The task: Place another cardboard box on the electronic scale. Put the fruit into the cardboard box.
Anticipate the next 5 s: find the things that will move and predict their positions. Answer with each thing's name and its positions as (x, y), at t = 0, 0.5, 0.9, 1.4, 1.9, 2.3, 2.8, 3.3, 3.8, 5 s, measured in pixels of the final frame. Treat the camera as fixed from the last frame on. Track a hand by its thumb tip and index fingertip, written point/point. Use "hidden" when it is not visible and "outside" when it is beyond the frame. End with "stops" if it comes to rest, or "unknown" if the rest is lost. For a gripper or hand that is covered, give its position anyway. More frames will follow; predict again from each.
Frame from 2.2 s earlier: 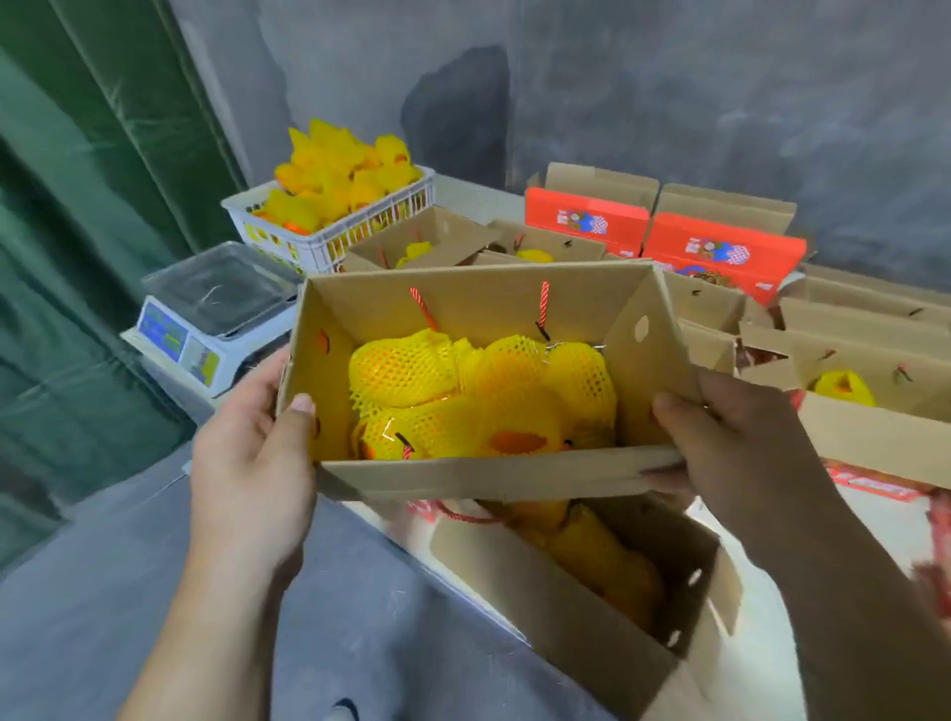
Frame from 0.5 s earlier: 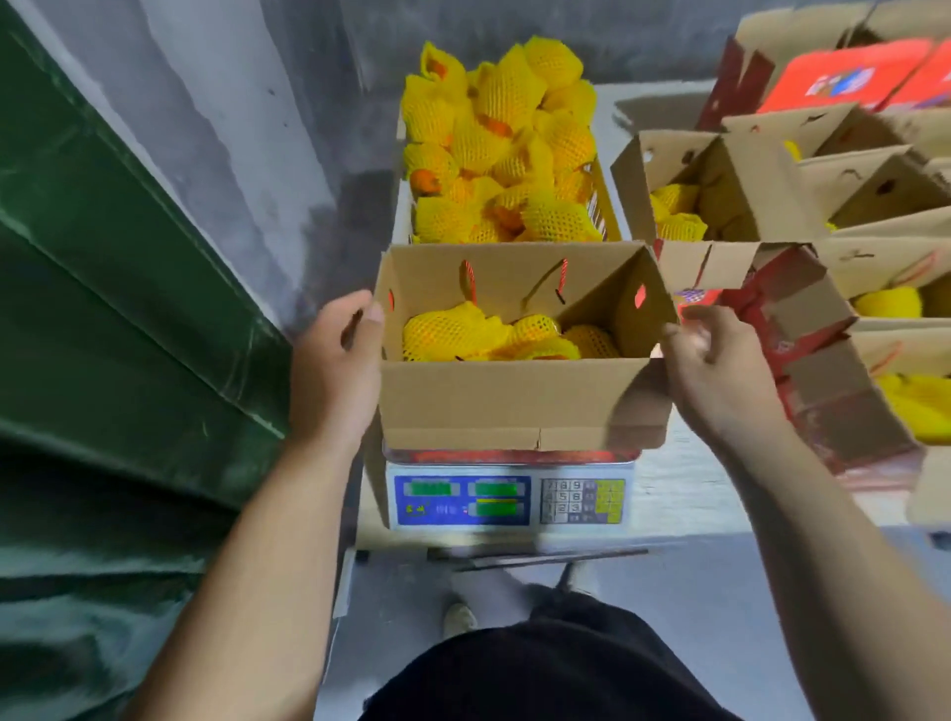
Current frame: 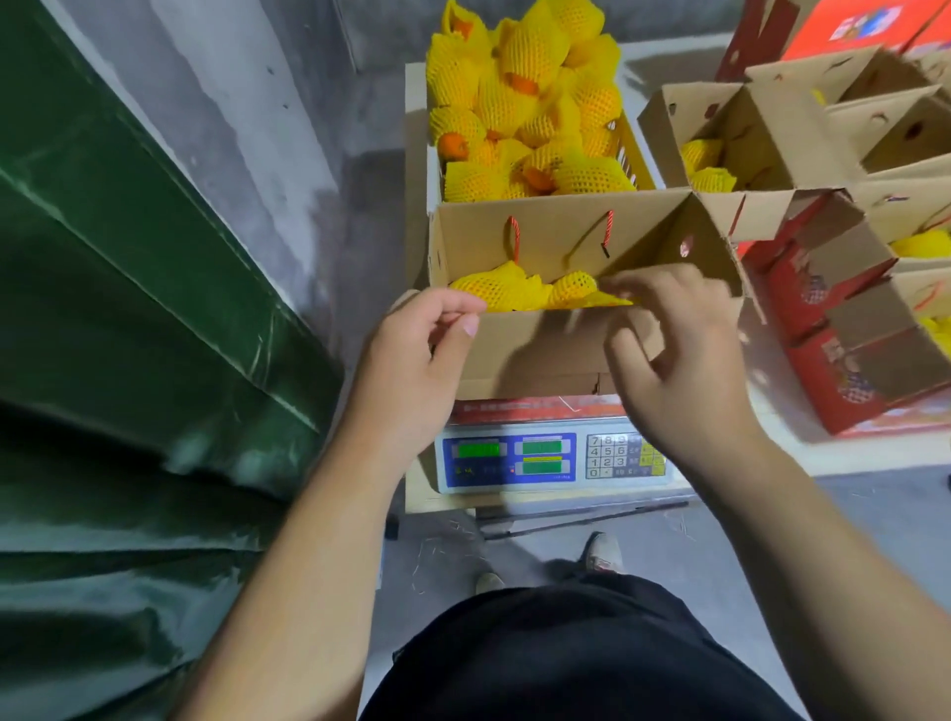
orange in yellow foam net: (591, 177) (591, 177) (591, 177) (573, 190) (569, 194) (597, 121) (624, 274) stops
orange in yellow foam net: hidden hidden hidden (537, 185) (529, 195) (548, 96) (456, 216) (521, 232) (531, 255) (538, 261)
left hand: (468, 319)/(486, 307) (434, 309)/(459, 298) (492, 222)/(511, 207) (551, 174)/(535, 150) (580, 162)/(552, 168) (598, 48)/(567, 61) (472, 145)/(482, 159) (529, 231)/(496, 180) (476, 279)/(476, 246) (479, 290)/(494, 289)
right hand: (626, 326)/(605, 291) (577, 332)/(553, 309) (616, 238)/(594, 210) (574, 205)/(591, 167) (575, 182)/(595, 151) (608, 79)/(629, 57) (660, 181)/(671, 117) (524, 268)/(554, 170) (513, 287)/(559, 223) (512, 318)/(482, 267)

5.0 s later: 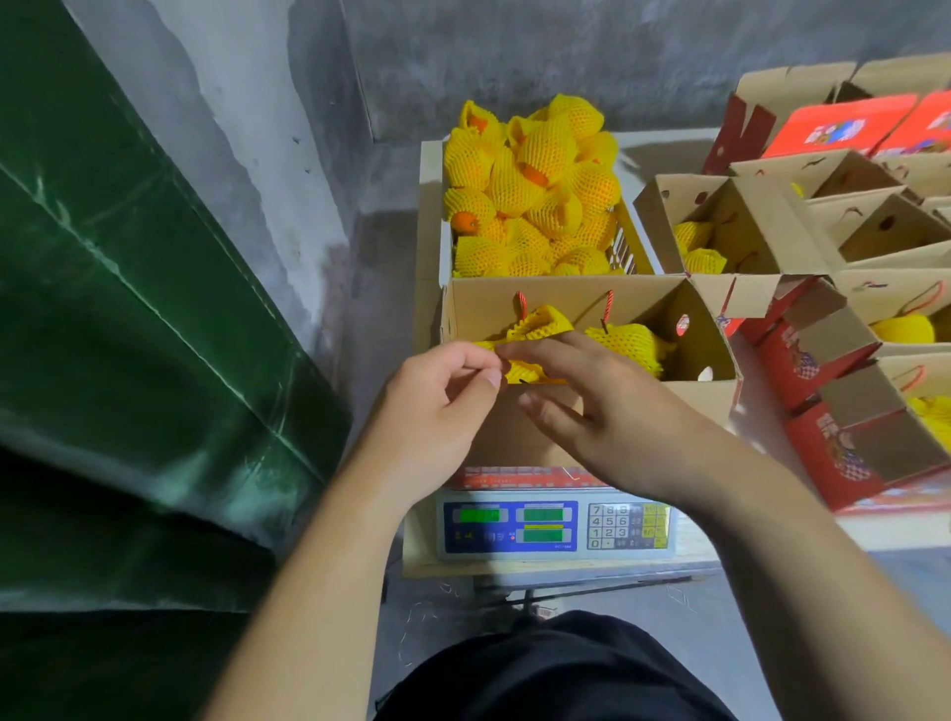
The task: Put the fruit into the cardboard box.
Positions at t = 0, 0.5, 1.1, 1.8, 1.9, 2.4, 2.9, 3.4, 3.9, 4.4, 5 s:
orange in yellow foam net: (545, 152) (545, 152) (545, 152) (544, 167) (546, 166) (608, 139) (613, 217) (539, 296) hidden hidden hidden
orange in yellow foam net: (514, 186) (514, 186) (514, 186) (505, 181) (507, 181) (492, 143) (457, 218) (403, 285) (484, 301) (556, 317) (554, 307)
left hand: (492, 369)/(505, 368) (495, 378)/(508, 375) (522, 209)/(534, 198) (498, 192)/(480, 162) (500, 190)/(481, 160) (514, 153)/(471, 139) (463, 195)/(472, 212) (398, 254)/(415, 268) (509, 288)/(526, 280) (504, 305)/(507, 277) (508, 360)/(515, 337)
right hand: (523, 397)/(495, 348) (512, 391)/(486, 342) (598, 220)/(586, 199) (551, 178)/(544, 146) (552, 182)/(549, 144) (588, 161)/(619, 114) (617, 201)/(627, 187) (519, 295)/(524, 256) (485, 349)/(495, 272) (528, 300)/(574, 278) (542, 305)/(573, 286)

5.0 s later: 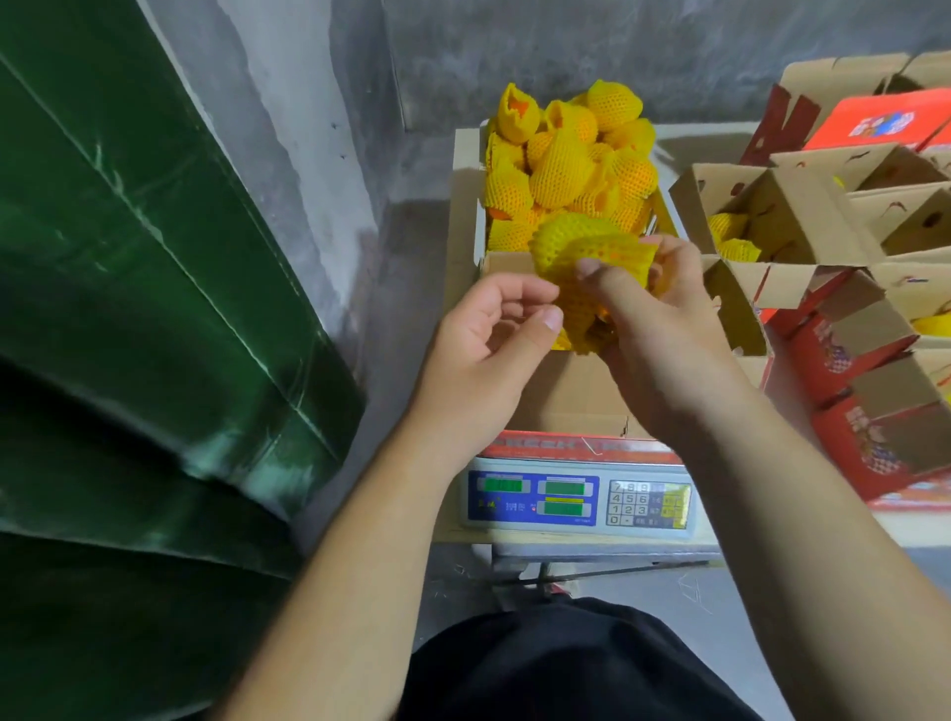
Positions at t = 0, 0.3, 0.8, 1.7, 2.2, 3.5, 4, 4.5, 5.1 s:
orange in yellow foam net: (591, 275) (624, 314) (651, 310) stops
orange in yellow foam net: (508, 190) (508, 190) (508, 190) (508, 190) (510, 207) (541, 335) stops
orange in yellow foam net: (562, 170) (562, 170) (562, 170) (562, 170) (572, 158) (601, 240) (544, 278) (525, 317) (549, 305)
left hand: (549, 315)/(558, 292) (504, 322)/(514, 306) (522, 324)/(535, 312) (562, 204)/(573, 197) (532, 219)/(501, 183) (590, 277)/(568, 194) (560, 267)/(536, 219) (505, 284)/(476, 253) (514, 279)/(503, 253)
right hand: (585, 263)/(614, 250) (604, 330)/(621, 282) (588, 331)/(576, 299) (629, 201)/(619, 186) (576, 196)/(554, 155) (624, 198)/(587, 206) (574, 246)/(523, 273) (522, 292)/(529, 295) (528, 348)/(561, 277)

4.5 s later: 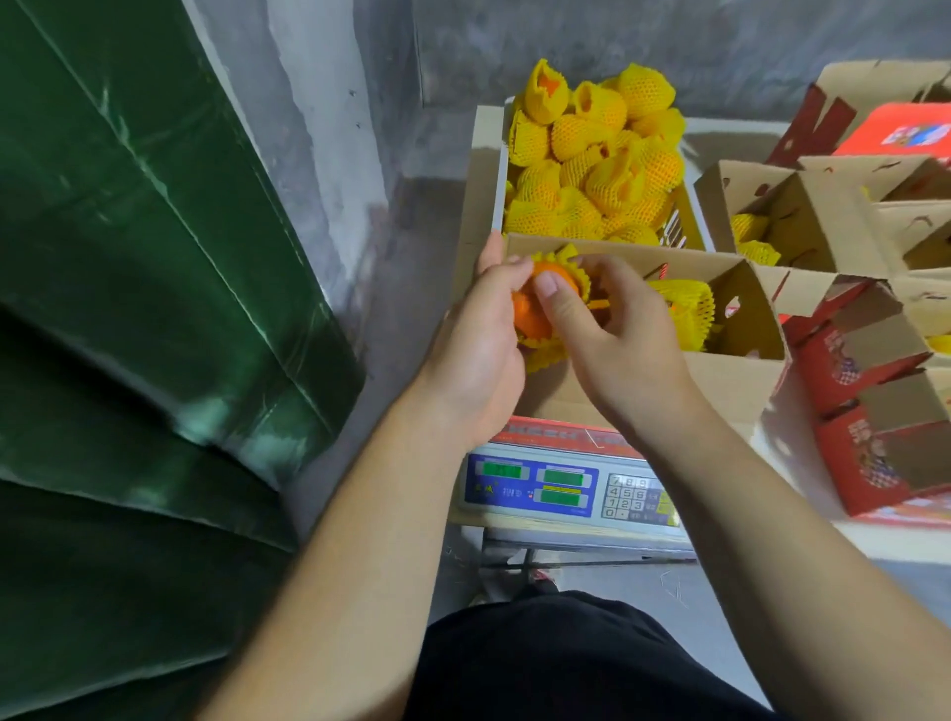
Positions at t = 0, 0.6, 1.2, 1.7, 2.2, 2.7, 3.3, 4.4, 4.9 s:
orange in yellow foam net: (547, 302) (574, 291) (598, 265) (605, 175) (585, 157) (583, 178) (582, 183) hidden hidden
orange in yellow foam net: hidden hidden hidden hidden hidden hidden hidden (644, 189) (661, 159)
orange in yellow foam net: hidden hidden hidden hidden hidden hidden hidden (619, 179) (614, 151)
left hand: (530, 266)/(500, 232) (540, 261)/(533, 234) (595, 257)/(581, 215) (641, 169)/(577, 159) (606, 163)/(567, 142) (597, 178)/(555, 150) (606, 208)/(560, 159) (632, 178)/(578, 169) (641, 139)/(580, 150)
right hand: (547, 276)/(553, 279) (547, 334)/(587, 263) (613, 244)/(607, 214) (661, 100)/(637, 113) (657, 190)/(663, 148) (652, 198)/(649, 134) (612, 206)/(629, 174) (621, 195)/(621, 185) (637, 170)/(658, 124)

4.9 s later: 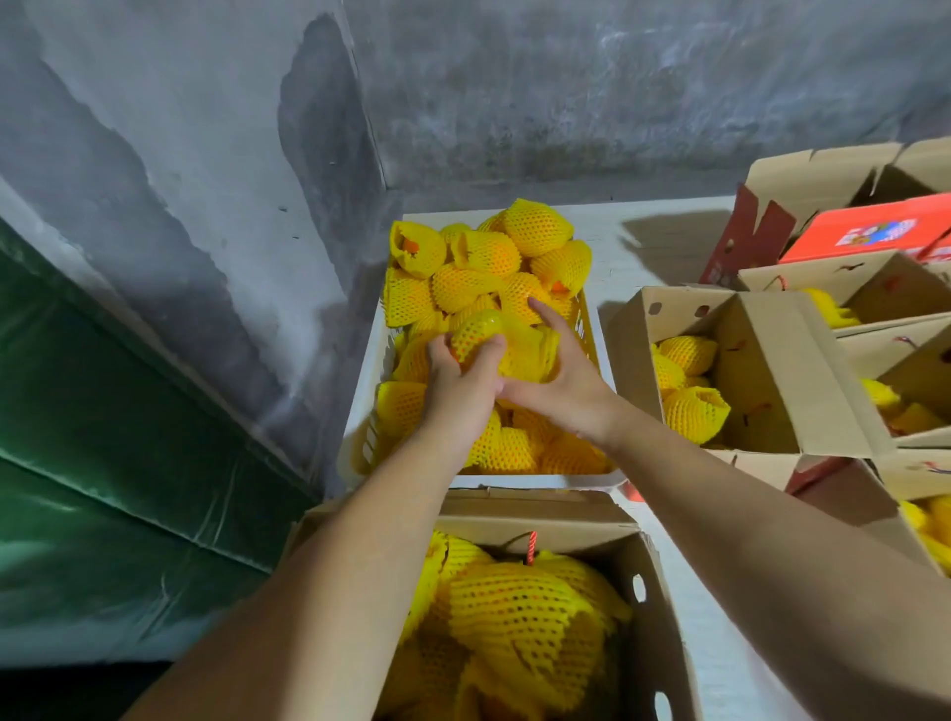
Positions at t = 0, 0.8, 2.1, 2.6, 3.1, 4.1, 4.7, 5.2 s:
orange in yellow foam net: (530, 354) (437, 639) hidden hidden hidden (420, 681) stops
orange in yellow foam net: (478, 336) (295, 532) outside outside outside (283, 527) (291, 531) (295, 581)
left hand: (501, 331)/(446, 328) (237, 524)/(282, 491) outside outside outside (346, 549)/(310, 465) (342, 594)/(310, 518) (322, 671)/(286, 542)
right hand: (491, 384)/(529, 299) outside/(396, 551) outside outside outside (354, 470)/(377, 522) (455, 441)/(461, 375) (435, 441)/(479, 387)

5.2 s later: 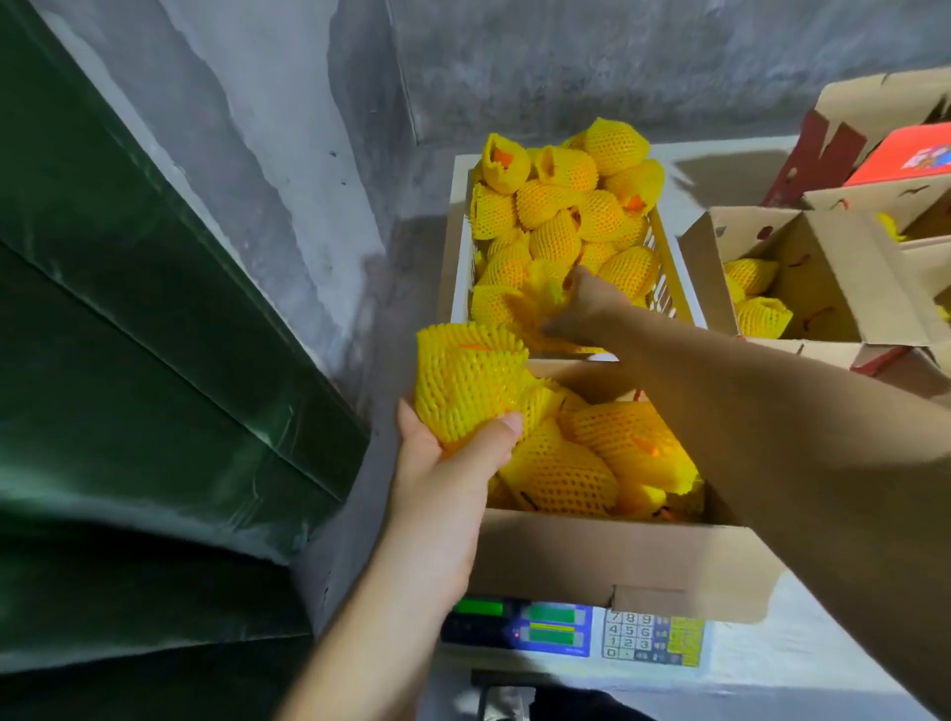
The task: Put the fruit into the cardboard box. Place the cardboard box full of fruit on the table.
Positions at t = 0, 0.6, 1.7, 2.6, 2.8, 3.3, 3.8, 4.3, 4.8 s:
open cardboard box with red handles: (594, 491) (594, 491) (594, 491) (594, 491) (594, 491) (594, 491) (594, 491) (582, 493) (827, 549)
orange in yellow foam net: (473, 382) (569, 229) hidden hidden hidden hidden hidden hidden hidden
orange in yellow foam net: (542, 302) (654, 266) (623, 372) hidden hidden hidden hidden (693, 478) (693, 478)
left hand: (519, 423)/(446, 370) (605, 237)/(573, 230) (620, 360)/(591, 327) (719, 485)/(686, 498) (704, 471)/(674, 488) (591, 466)/(601, 474) (569, 459)/(583, 448) (464, 440)/(467, 405) (638, 411)/(693, 372)
right hand: (535, 324)/(569, 284) (646, 238)/(611, 262) (608, 442)/(638, 352) unknown

